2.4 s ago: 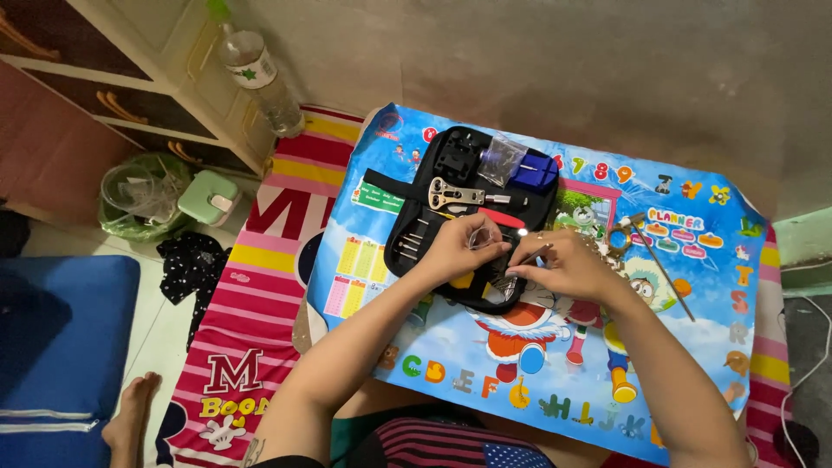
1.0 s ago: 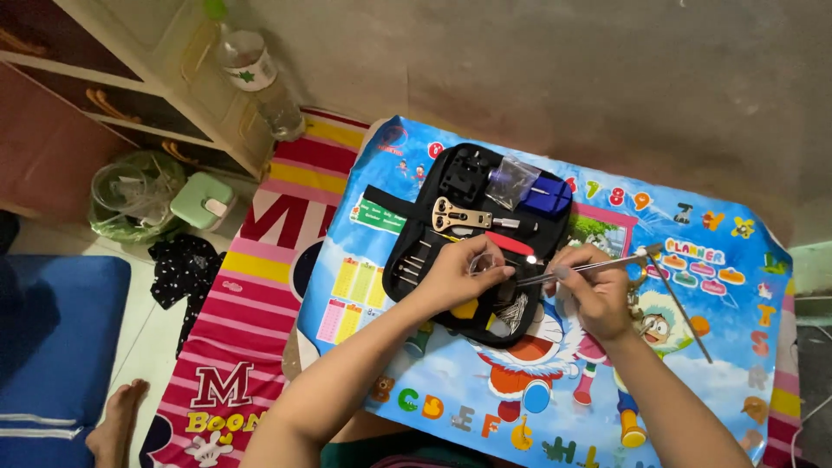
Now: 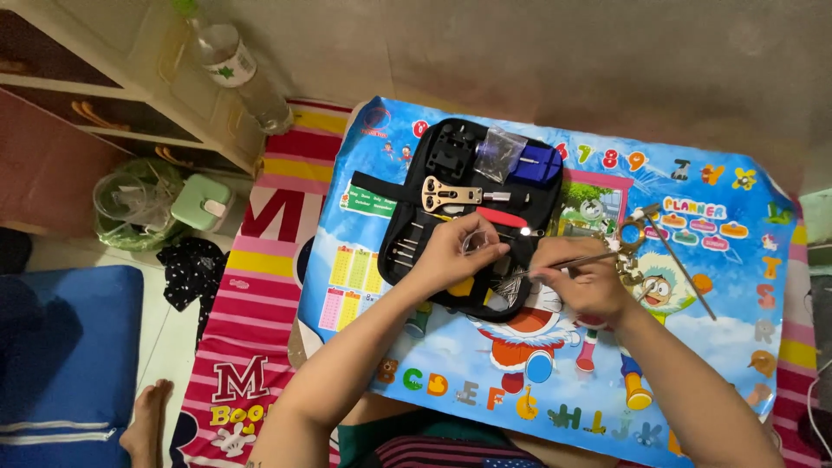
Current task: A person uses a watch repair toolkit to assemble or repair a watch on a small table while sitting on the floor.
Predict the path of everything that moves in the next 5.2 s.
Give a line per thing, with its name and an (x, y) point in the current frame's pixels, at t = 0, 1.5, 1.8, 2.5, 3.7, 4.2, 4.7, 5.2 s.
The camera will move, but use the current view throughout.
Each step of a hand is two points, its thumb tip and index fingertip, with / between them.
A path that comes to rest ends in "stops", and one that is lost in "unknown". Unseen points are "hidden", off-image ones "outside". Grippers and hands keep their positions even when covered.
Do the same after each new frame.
metal tweezers: (572, 264) (533, 273) (529, 280) (532, 281) (540, 243) (550, 245) (551, 248) (554, 255)
small clear plastic container: (476, 242) (478, 240) (478, 239) (477, 237) (462, 247) (459, 250) (460, 251) (466, 247)
right hand: (531, 272)/(528, 278) (513, 273)/(513, 275) (510, 278)/(511, 280) (514, 281)/(513, 286) (530, 259)/(524, 254) (531, 264)/(525, 261) (530, 266)/(525, 259) (532, 272)/(529, 268)

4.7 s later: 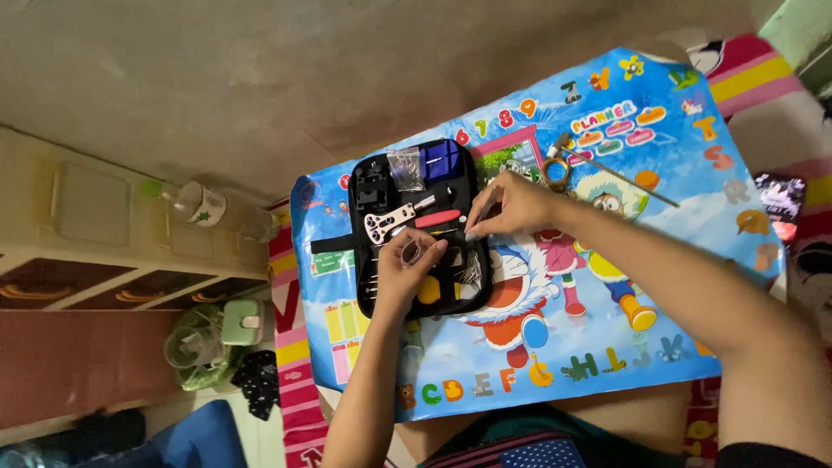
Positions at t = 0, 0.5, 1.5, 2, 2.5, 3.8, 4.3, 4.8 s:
metal tweezers: (484, 212) (488, 217) (465, 211) (485, 198) (483, 205) (483, 210) (465, 204) (479, 202)
small clear plastic container: (411, 252) (418, 246) (430, 240) stops
left hand: (446, 246)/(436, 248) (445, 241)/(436, 240) (456, 241)/(448, 236) stops
right hand: (475, 235)/(466, 232) (479, 239)/(472, 238) (449, 224)/(450, 220) (474, 219)/(476, 220) (469, 226)/(471, 231) (473, 230)/(475, 235) (448, 226)/(447, 225) (471, 223)/(469, 224)

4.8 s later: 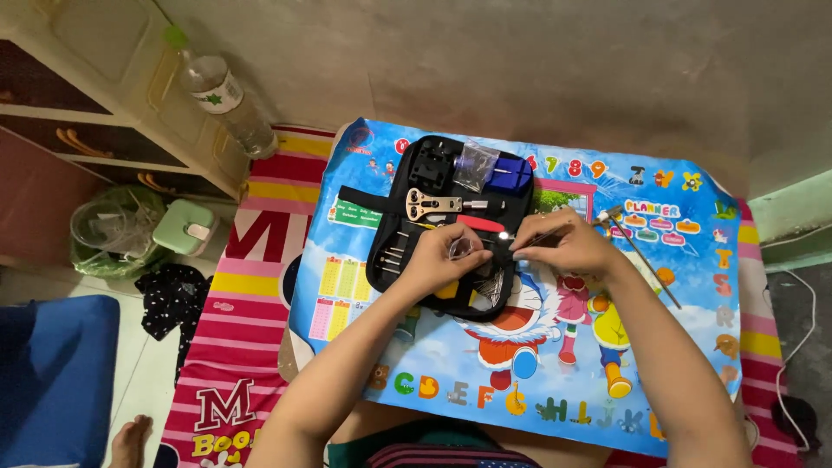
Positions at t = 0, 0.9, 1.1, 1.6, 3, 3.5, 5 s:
metal tweezers: (536, 239) (525, 243) (552, 222) (538, 247) (538, 233) (525, 251) (541, 243)
right hand: (517, 254)/(516, 254) (504, 248)/(506, 245) (526, 234)/(527, 235) (515, 259)/(514, 261) (517, 245)/(520, 245) (510, 269)/(512, 271) (518, 258)/(523, 260)

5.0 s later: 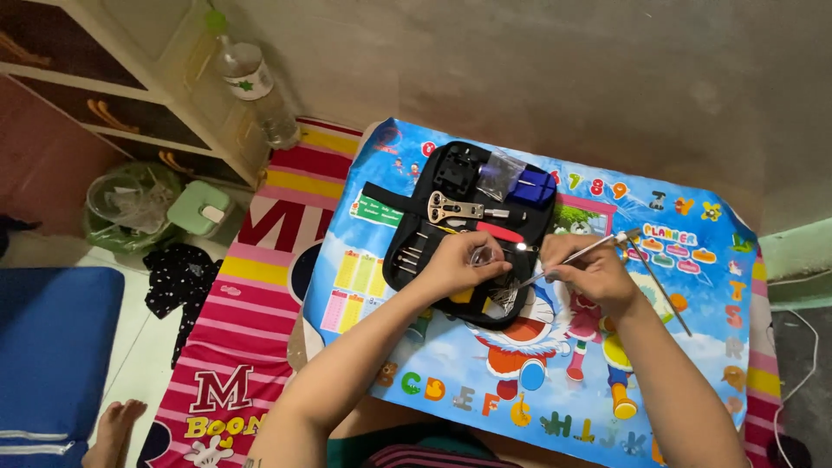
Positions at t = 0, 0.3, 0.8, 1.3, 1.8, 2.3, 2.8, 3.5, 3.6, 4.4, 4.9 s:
metal tweezers: (567, 260) (567, 255) (571, 257) (552, 265) (574, 260) (559, 261) (543, 274) (576, 255) (565, 260) (571, 260) (568, 248)
right hand: (543, 272)/(546, 275) (542, 264)/(545, 265) (538, 259)/(542, 259) (531, 272)/(532, 277) (544, 272)/(548, 271) (537, 267)/(541, 272) (521, 281)/(522, 287) (551, 257)/(559, 262) (540, 270)/(546, 273) (550, 272)/(556, 271) (547, 252)/(553, 253)

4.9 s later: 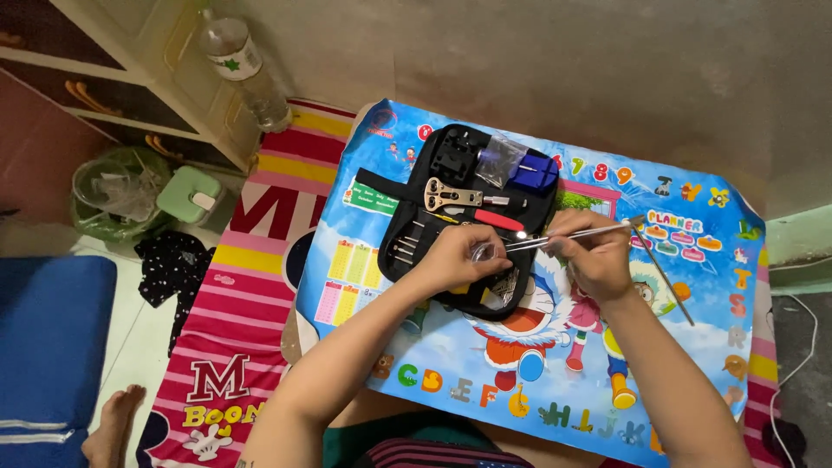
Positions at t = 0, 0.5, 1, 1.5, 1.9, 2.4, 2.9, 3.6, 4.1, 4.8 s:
metal tweezers: (567, 237) (554, 257) (561, 253) (560, 245) (553, 260) (560, 259) (556, 260) (574, 248) (571, 234) (548, 260)
right hand: (546, 240)/(551, 241) (529, 268)/(529, 271) (536, 266)/(537, 271) (534, 247)/(537, 249) (529, 272)/(532, 276) (531, 273)/(534, 278) (530, 273)/(534, 277) (551, 258)/(558, 261) (550, 238)/(551, 238) (526, 270)/(525, 273)

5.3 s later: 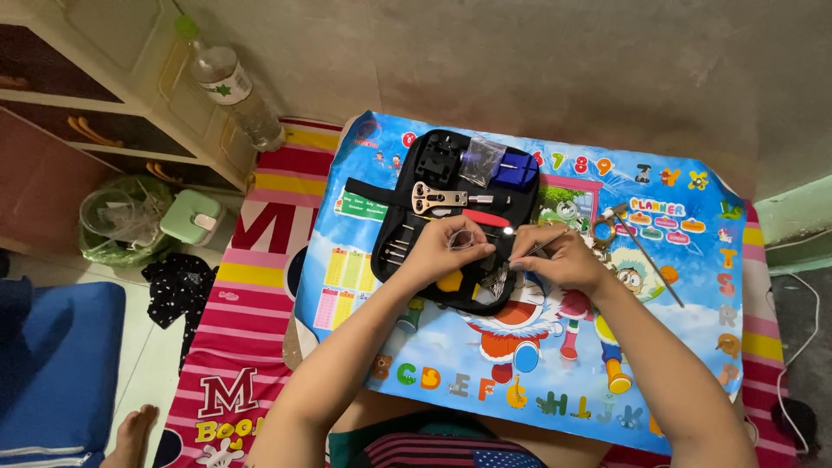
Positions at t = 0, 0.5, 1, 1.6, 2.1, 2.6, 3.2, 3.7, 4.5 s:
left hand: (489, 253)/(485, 244) (496, 270)/(490, 260) (493, 257)/(487, 248) (494, 255)/(486, 247) (491, 256)/(484, 248) (493, 267)/(489, 257) (490, 256)/(485, 245) (488, 255)/(483, 246) (487, 263)/(483, 252)
right hand: (513, 262)/(513, 264) (511, 247)/(517, 243) (515, 249)/(519, 250) (510, 263)/(514, 262) (507, 264)/(509, 264) (521, 245)/(529, 242) (516, 254)/(523, 253) (509, 265)/(511, 266) (518, 259)/(522, 261)

